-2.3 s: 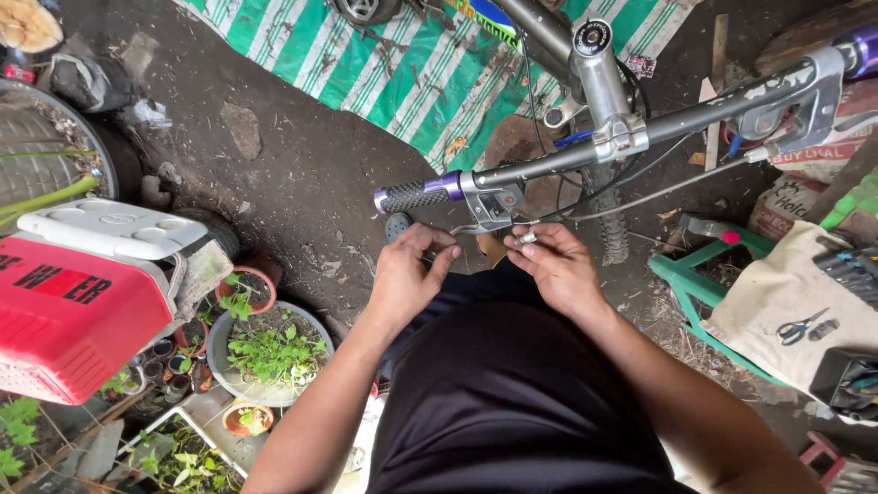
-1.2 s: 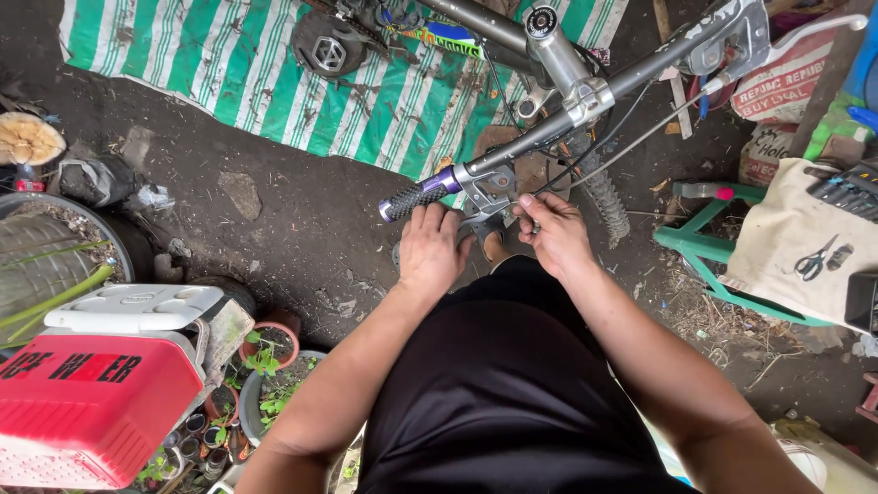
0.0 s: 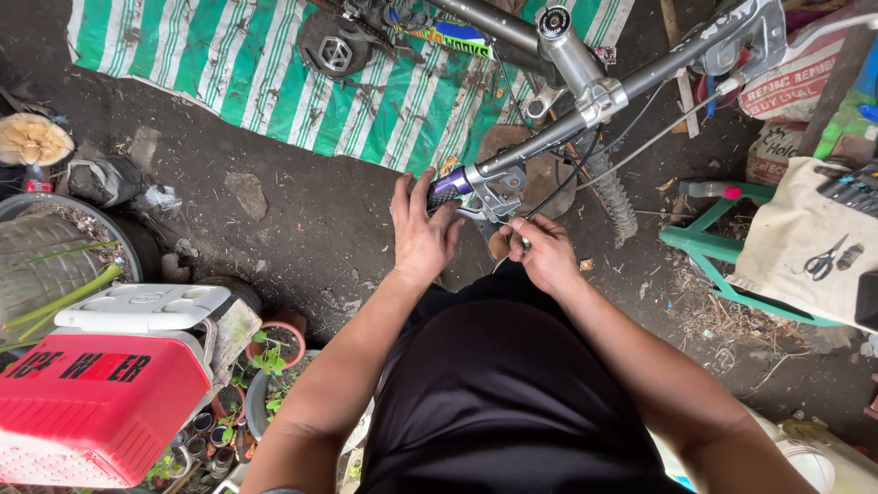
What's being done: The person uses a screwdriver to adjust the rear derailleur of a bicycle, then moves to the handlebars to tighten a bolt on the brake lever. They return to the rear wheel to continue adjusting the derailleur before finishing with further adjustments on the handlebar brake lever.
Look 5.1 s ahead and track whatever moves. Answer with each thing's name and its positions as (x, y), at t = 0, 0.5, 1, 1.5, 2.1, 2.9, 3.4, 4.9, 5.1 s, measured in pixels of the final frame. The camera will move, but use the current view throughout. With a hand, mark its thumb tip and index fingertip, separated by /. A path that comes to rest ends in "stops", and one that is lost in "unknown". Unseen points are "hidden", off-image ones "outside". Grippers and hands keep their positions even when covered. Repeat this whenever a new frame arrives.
silver barrel adjuster: (524, 242) (519, 238) hidden hidden hidden hidden (500, 209) hidden hidden
black brake cable: (568, 178) (569, 176) (569, 181) (565, 182) (567, 179) (550, 191) (545, 178) (581, 188) (572, 190)
bicycle handlebar with purple grips: (599, 102) (601, 100) (601, 104) (601, 103) (599, 101) (584, 92) (585, 83) (596, 103) (596, 103)
left hand: (462, 217)/(457, 205) (486, 218)/(488, 221) (483, 211)/(484, 210) (490, 214)/(488, 210) (489, 212)/(486, 212) (482, 205)/(475, 208) (477, 204)/(473, 197) (534, 254)/(526, 265) (529, 260)/(520, 274)
right hand: (513, 218)/(512, 220) (511, 221)/(513, 223) (511, 235)/(525, 225) (500, 228)/(507, 233) (510, 225)/(512, 226) (499, 220)/(498, 222) (493, 215)/(493, 215) (551, 247)/(545, 235) (556, 237)/(546, 247)

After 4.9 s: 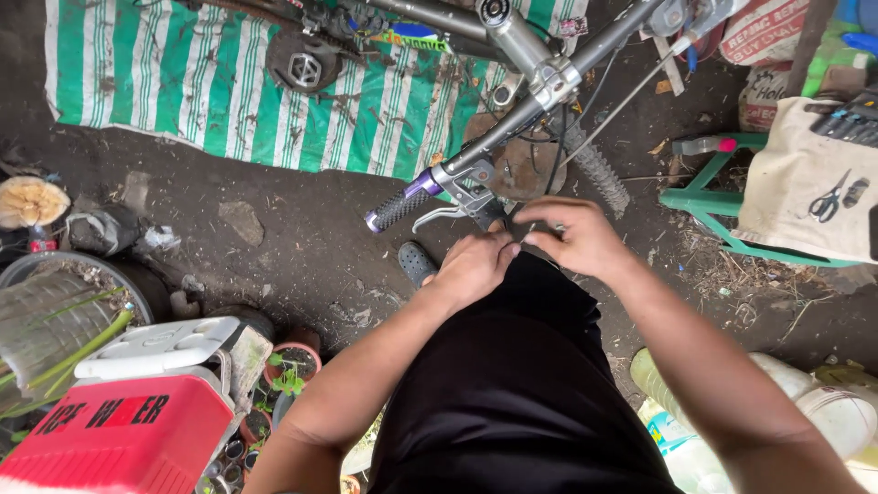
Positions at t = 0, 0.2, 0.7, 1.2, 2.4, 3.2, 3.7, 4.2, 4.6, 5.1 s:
left hand: (517, 240)/(512, 252) (514, 247)/(509, 262) (511, 249)/(514, 262) (512, 255)/(519, 255) (504, 256)/(511, 257) (504, 256)/(510, 257) (508, 256)/(511, 251) (519, 264)/(522, 245) stops
right hand: (532, 232)/(524, 221) (538, 220)/(530, 231) (525, 207)/(515, 224) (547, 258)/(544, 225) (525, 248)/(528, 228) (525, 246)/(524, 222) (523, 254)/(521, 229) (535, 266)/(537, 248) stops

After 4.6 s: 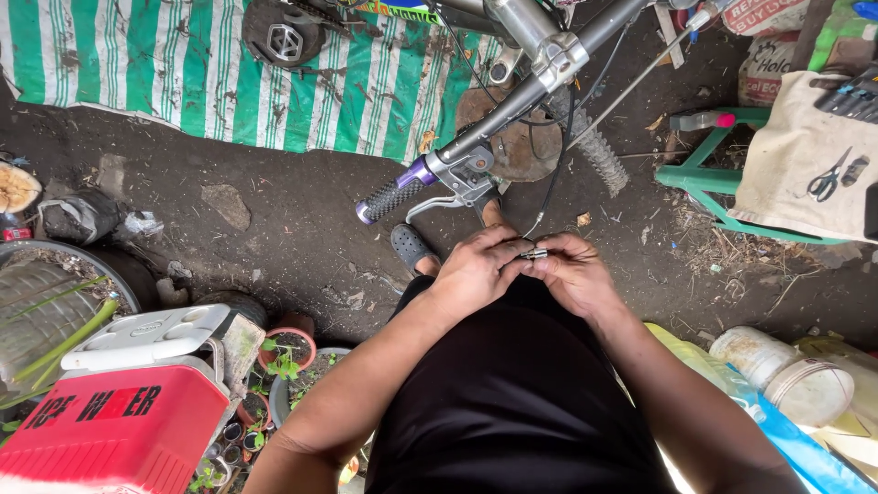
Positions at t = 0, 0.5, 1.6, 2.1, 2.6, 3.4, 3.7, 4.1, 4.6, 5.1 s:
silver barrel adjuster: (535, 254) (535, 253) (519, 232) (517, 232) (516, 230) (516, 223) (518, 220) (514, 221) (505, 216) (509, 203)
black brake cable: (558, 167) (558, 167) (552, 162) (552, 161) (550, 160) (548, 156) (550, 155) (548, 148) (560, 125) (564, 121)
left hand: (528, 260)/(528, 247) (526, 260)/(528, 246) (509, 250)/(506, 239) (507, 251)/(507, 240) (504, 250)/(503, 240) (500, 250)/(495, 243) (502, 248)/(496, 240) (498, 248)/(492, 236) (492, 229)/(480, 225) (489, 218)/(476, 214)
right hand: (537, 262)/(541, 243) (538, 261)/(541, 242) (523, 236)/(523, 219) (523, 237)/(523, 218) (522, 235)/(520, 216) (523, 227)/(521, 206) (524, 224)/(522, 201) (524, 244)/(527, 214) (509, 223)/(507, 206) (517, 203)/(509, 195)

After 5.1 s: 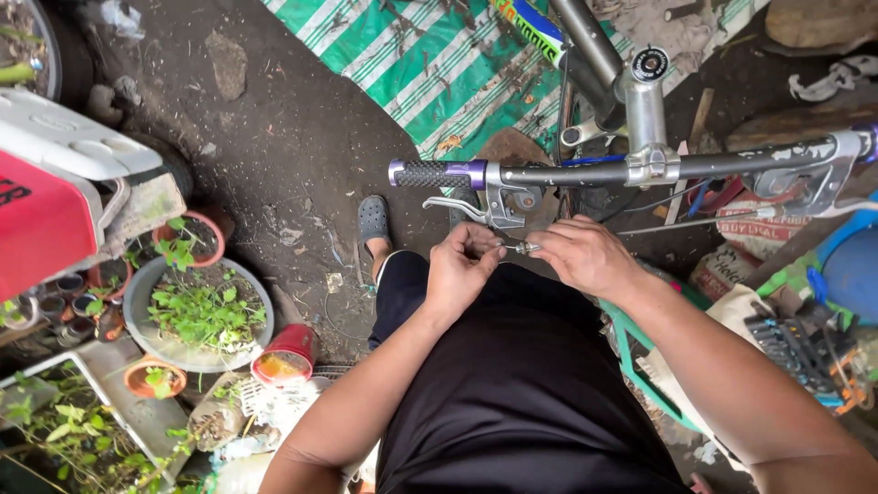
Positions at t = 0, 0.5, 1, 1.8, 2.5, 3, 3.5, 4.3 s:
silver barrel adjuster: (525, 248) (531, 242) (528, 246) (514, 242) (505, 246) (506, 244) (516, 238) (514, 233)
black brake cable: (615, 214) (620, 215) (614, 223) (598, 219) (581, 214) (589, 213) (596, 216) (591, 208)
left hand: (500, 250)/(490, 239) (470, 241)/(461, 233) (491, 234)/(479, 213) (496, 238)/(479, 218) (488, 238)/(485, 213) (487, 237)/(487, 211) (487, 253)/(482, 251) (483, 224)/(486, 227)
right hand: (534, 253)/(530, 241) (537, 251)/(537, 239) (532, 254)/(532, 241) (515, 252)/(519, 240) (503, 254)/(509, 243) (508, 254)/(513, 243) (517, 248)/(523, 239) (514, 237)/(517, 232)

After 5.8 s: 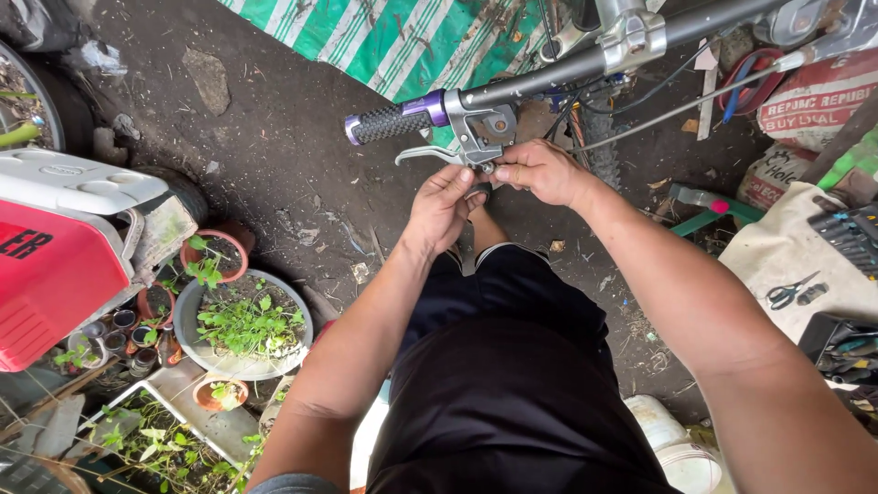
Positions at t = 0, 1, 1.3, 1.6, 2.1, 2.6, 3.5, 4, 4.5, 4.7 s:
silver barrel adjuster: (490, 167) (493, 189) (488, 196) (497, 195) (507, 205) (511, 211) (509, 210) (509, 209) (500, 179) (502, 178)
black brake cable: (562, 114) (586, 125) (584, 121) (591, 122) (593, 118) (594, 124) (592, 124) (590, 125) (600, 120) (602, 121)
left hand: (472, 169)/(480, 165) (466, 187)/(461, 170) (458, 202)/(450, 182) (465, 202)/(454, 181) (487, 219)/(478, 202) (516, 219)/(509, 204) (513, 223)/(505, 199) (513, 220)/(499, 206) (464, 187)/(466, 176) (481, 181)/(477, 175)
right hand: (491, 174)/(504, 187) (486, 200)/(488, 171) (489, 204)/(497, 191) (502, 199)/(519, 195) (512, 210)/(516, 199) (514, 213)/(524, 206) (515, 209)/(524, 204) (511, 209)/(520, 203) (507, 184)/(509, 173) (506, 182)/(509, 172)

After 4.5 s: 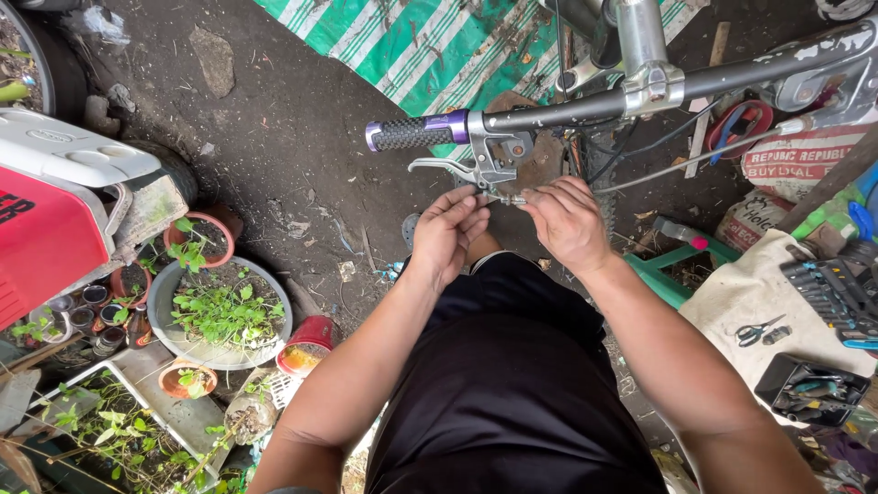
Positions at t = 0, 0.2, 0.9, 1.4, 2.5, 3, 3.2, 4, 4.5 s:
silver barrel adjuster: (513, 199) (515, 199) (508, 202) (500, 208) (496, 209) (505, 209) (507, 209) (522, 191) (542, 183)
black brake cable: (613, 155) (615, 156) (608, 159) (601, 162) (594, 168) (607, 164) (605, 164) (615, 151) (648, 129)
bicycle handlebar with purple grips: (653, 91) (653, 91) (653, 91) (653, 91) (649, 96) (657, 96) (653, 99) (659, 84) (687, 45)
left hand: (474, 202)/(477, 191) (491, 198)/(486, 191) (491, 188)/(490, 181) (486, 191)/(488, 183) (474, 175)/(463, 176) (474, 171)/(464, 173) (473, 169)/(462, 173) (500, 196)/(516, 144) (519, 176)/(521, 136)
right hand: (519, 205)/(521, 195) (519, 203)/(523, 194) (515, 204)/(515, 201) (510, 210)/(508, 207) (503, 207)/(506, 211) (511, 206)/(514, 214) (511, 202)/(514, 212) (519, 201)/(544, 194) (546, 192)/(553, 178)

